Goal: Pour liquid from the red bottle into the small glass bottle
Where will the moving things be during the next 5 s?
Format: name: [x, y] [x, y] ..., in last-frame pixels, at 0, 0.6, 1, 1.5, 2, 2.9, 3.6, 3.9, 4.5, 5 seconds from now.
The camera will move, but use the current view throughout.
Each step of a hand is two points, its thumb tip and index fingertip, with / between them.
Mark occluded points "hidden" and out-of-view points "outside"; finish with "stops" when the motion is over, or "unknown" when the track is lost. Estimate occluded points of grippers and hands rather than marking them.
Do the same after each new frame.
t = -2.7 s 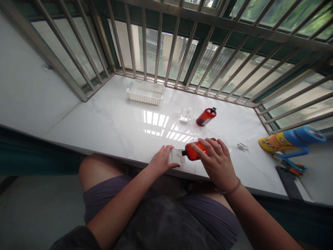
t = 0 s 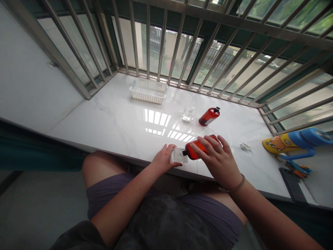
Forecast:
red bottle: [200, 148] [198, 147] [197, 148] [196, 148] [195, 148] [193, 148] [197, 153] [203, 154] [219, 147] [218, 143]
small square glass bottle: [180, 156] [180, 156] [179, 155] [180, 156] [180, 156] [180, 156] [179, 156] [179, 156] [168, 147] [174, 144]
left hand: [181, 166]/[177, 148] [181, 166]/[176, 148] [181, 166]/[177, 149] [181, 166]/[176, 148] [181, 166]/[176, 149] [181, 166]/[177, 149] [181, 166]/[177, 149] [181, 165]/[177, 148] [170, 154]/[165, 140] [175, 151]/[170, 137]
right hand: [203, 153]/[191, 145] [203, 152]/[191, 145] [202, 152]/[190, 145] [202, 152]/[190, 145] [201, 151]/[189, 145] [200, 152]/[185, 145] [204, 157]/[199, 144] [196, 159]/[207, 145] [206, 151]/[217, 143] [210, 155]/[226, 146]

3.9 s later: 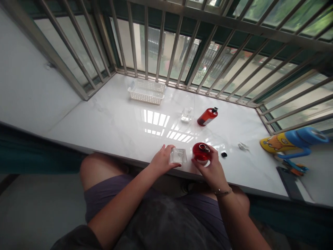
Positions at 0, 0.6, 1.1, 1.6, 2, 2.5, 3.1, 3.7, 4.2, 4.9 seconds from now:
red bottle: [201, 154] [216, 148] [214, 144] stops
small square glass bottle: [178, 156] [167, 148] [173, 144] [176, 147] stops
white spray pump with tube: [244, 146] [244, 146] [244, 146] [244, 146] [244, 146] [246, 146] [258, 144] [215, 138] [188, 142] [177, 143]
left hand: [180, 166]/[175, 149] [169, 155]/[163, 141] [174, 151]/[169, 138] [176, 154]/[172, 139] [173, 156]/[169, 136] [173, 156]/[171, 140] [172, 155]/[171, 141] stops
right hand: [194, 159]/[206, 145] [204, 151]/[215, 143] [209, 155]/[224, 145] [221, 153]/[223, 152] [245, 149]/[245, 147] [247, 148]/[248, 143] [255, 144]/[256, 143] [226, 139]/[221, 138] [196, 136]/[193, 139] [184, 147]/[180, 134]

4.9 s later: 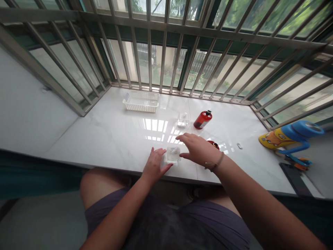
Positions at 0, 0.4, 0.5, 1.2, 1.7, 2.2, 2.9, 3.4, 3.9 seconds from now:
white spray pump with tube: [174, 151] [175, 151] [176, 151] [176, 151] [175, 150] [177, 150] [178, 149] [180, 150] [192, 142]
left hand: [171, 164]/[167, 151] [174, 166]/[168, 148] [176, 165]/[169, 147] [178, 161]/[172, 145] [178, 161]/[172, 145] [177, 160]/[172, 144] [177, 160]/[172, 145] [176, 159]/[172, 145] [178, 157]/[172, 142]
right hand: [181, 154]/[176, 142] [178, 156]/[183, 141] [178, 155]/[182, 142] [182, 157]/[191, 141] [184, 160]/[188, 145] [181, 161]/[184, 149] [175, 151]/[183, 148] [173, 151]/[182, 152] [194, 159]/[200, 152]

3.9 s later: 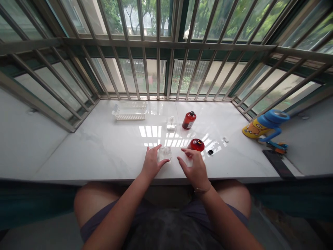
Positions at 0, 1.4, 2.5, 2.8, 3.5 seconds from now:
black bottle cap: [210, 152] [207, 145] [202, 147] stops
left hand: [168, 159]/[161, 146] [204, 155]/[200, 141] [205, 160]/[201, 145] stops
right hand: [181, 159]/[185, 151] [209, 148]/[208, 146] [201, 149]/[207, 149] [201, 148]/[207, 149] [202, 150]/[205, 151]

